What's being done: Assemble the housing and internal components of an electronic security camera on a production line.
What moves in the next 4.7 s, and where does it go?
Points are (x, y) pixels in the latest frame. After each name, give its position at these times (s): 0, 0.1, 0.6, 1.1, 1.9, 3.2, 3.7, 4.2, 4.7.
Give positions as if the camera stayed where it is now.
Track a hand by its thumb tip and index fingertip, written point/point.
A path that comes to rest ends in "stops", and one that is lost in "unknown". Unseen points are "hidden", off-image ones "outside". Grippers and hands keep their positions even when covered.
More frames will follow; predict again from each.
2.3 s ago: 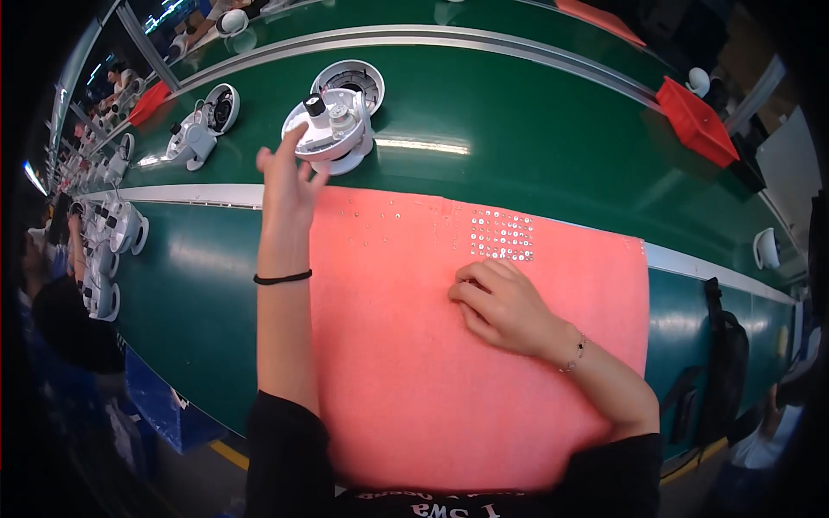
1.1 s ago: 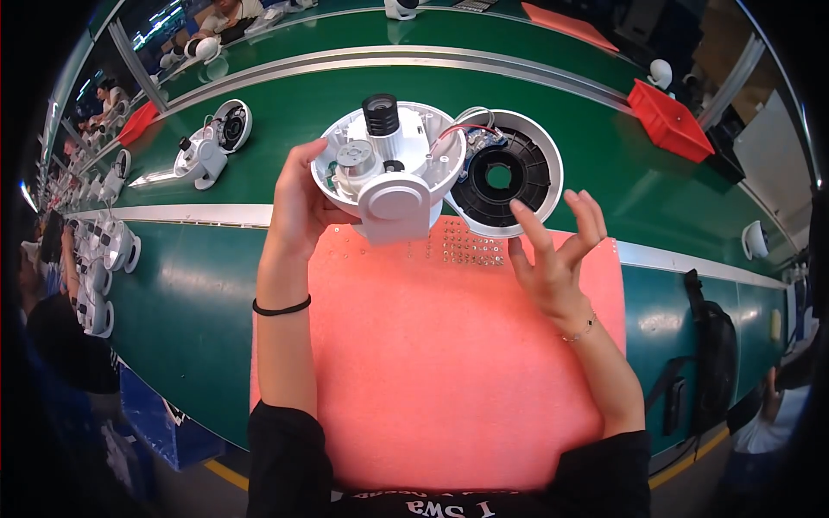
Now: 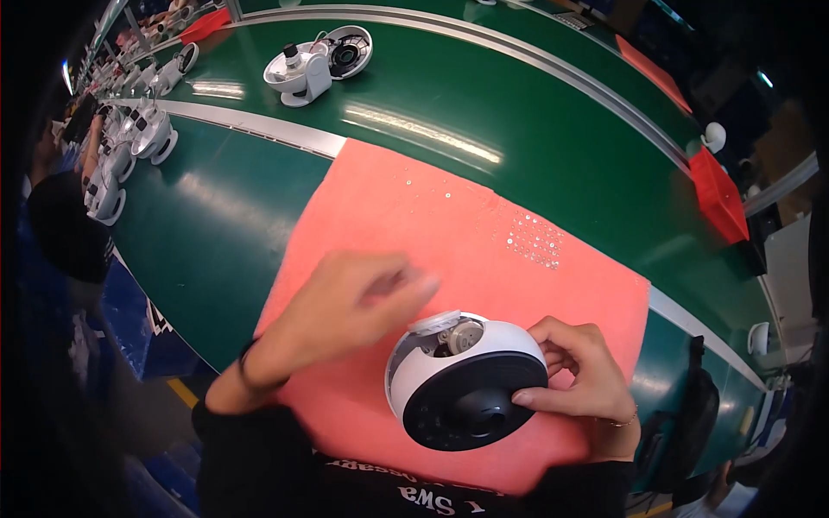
white dome security camera: (466, 381) (452, 376) (445, 382) (434, 378) (423, 324) (613, 156) (652, 174) stops
white dome security camera: (312, 67) (312, 67) (312, 67) (312, 67) (312, 67) (407, 84) (422, 90) (436, 96) (499, 123)
left hand: (451, 285)/(428, 284) (412, 418)/(388, 342) (401, 415)/(361, 385) (390, 412)/(347, 382) (409, 395)/(408, 260) (409, 98)/(396, 103) (383, 92)/(384, 106) (398, 89)/(399, 88) (415, 68)/(429, 83)
right hand: (507, 393)/(516, 350) (497, 397)/(503, 353) (486, 332)/(514, 353) (452, 424)/(439, 372) (421, 372)/(479, 259) (589, 163)/(563, 170) (517, 175)/(519, 167) (477, 201)/(487, 182) (568, 226)/(557, 198)

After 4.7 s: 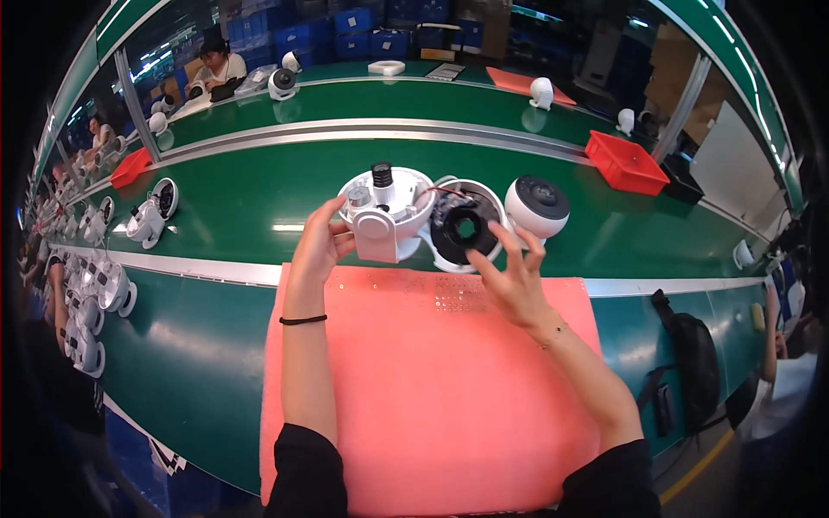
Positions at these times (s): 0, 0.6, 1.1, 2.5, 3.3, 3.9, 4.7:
white dome security camera: (412, 218) (445, 428) (409, 430) (402, 423) (396, 421) (389, 429) (327, 385)
left hand: (337, 195)/(349, 200) (474, 389)/(474, 396) (397, 472)/(365, 392) (391, 460)/(343, 432) (380, 453)/(330, 437) (381, 454)/(373, 392) (358, 427)/(326, 329)
right hand: (492, 270)/(474, 256) (507, 442)/(492, 388) (463, 439)/(457, 404) (443, 403)/(457, 400) (429, 460)/(389, 439) (419, 431)/(416, 378) (374, 402)/(392, 334)

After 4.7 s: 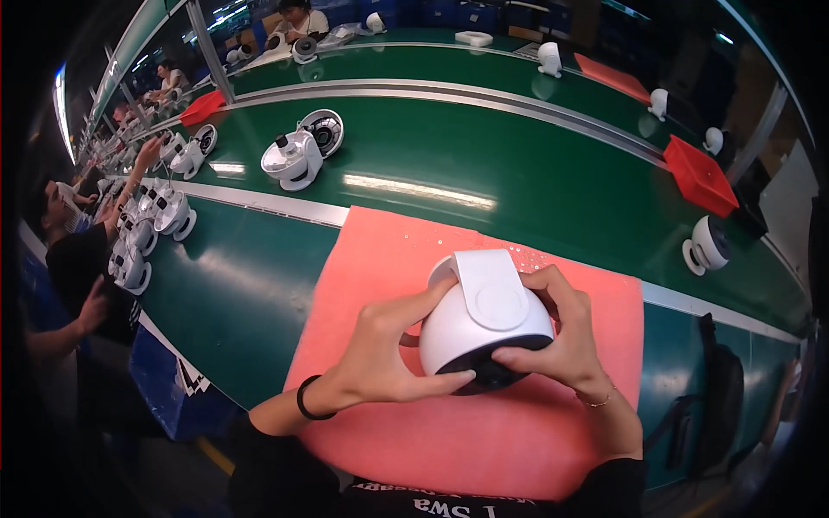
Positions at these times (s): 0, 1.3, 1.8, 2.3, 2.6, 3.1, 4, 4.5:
white dome security camera: (483, 321) (453, 224) (498, 186) (596, 201) (601, 211) stops
white dome security camera: (299, 152) (299, 152) (299, 152) (299, 152) (371, 155) (437, 156) (440, 393) (437, 380)
left hand: (465, 376)/(456, 273) (451, 195)/(476, 166) (403, 174)/(455, 163) (361, 166)/(328, 181) (349, 170)/(340, 170) (377, 139)/(393, 153) (503, 353)/(472, 354) (418, 431)/(382, 390)
right hand: (487, 353)/(516, 291) (525, 235)/(543, 160) (463, 245)/(522, 171) (602, 206)/(587, 206) (560, 211)/(548, 218) (518, 246)/(493, 212) (513, 412)/(520, 370) (483, 399)/(492, 368)

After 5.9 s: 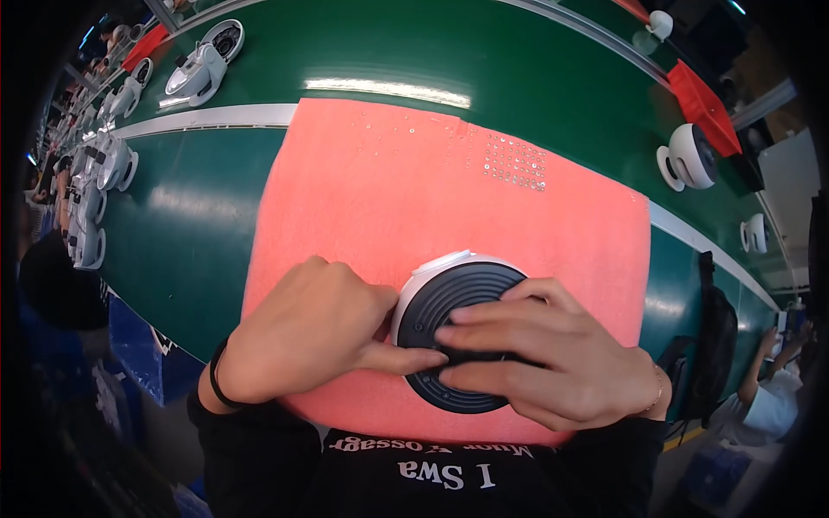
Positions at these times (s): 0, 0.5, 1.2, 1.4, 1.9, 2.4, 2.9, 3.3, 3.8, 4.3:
white dome security camera: (466, 332) (463, 315) (411, 224) (409, 209) (500, 74) (525, 74) stops
left hand: (416, 361)/(364, 329) (436, 356)/(430, 282) (353, 217)/(385, 197) (344, 188)/(380, 180) (444, 282)/(452, 209) (433, 261)/(425, 223) (422, 257)/(419, 220) (418, 255)/(414, 221) (416, 253)/(411, 218) (293, 68)/(280, 78)
right hand: (496, 391)/(459, 364) (486, 332)/(484, 253) (427, 305)/(452, 181) (419, 283)/(452, 161) (533, 79)/(510, 86) (424, 170)/(425, 146) (410, 190)/(400, 165) (405, 189)/(397, 164) (404, 188)/(395, 164) (405, 179)/(387, 162)

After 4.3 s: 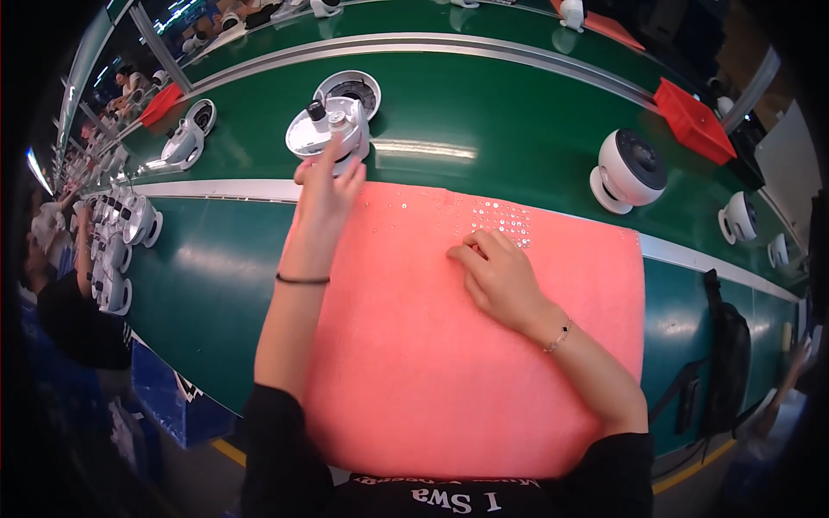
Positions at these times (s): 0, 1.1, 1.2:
white dome security camera: (332, 126) (368, 173) (365, 177)
left hand: (343, 146)/(324, 155) (281, 132)/(320, 136) (283, 133)/(321, 137)
right hand: (471, 274)/(453, 258) (484, 245)/(465, 240) (483, 255)/(464, 250)

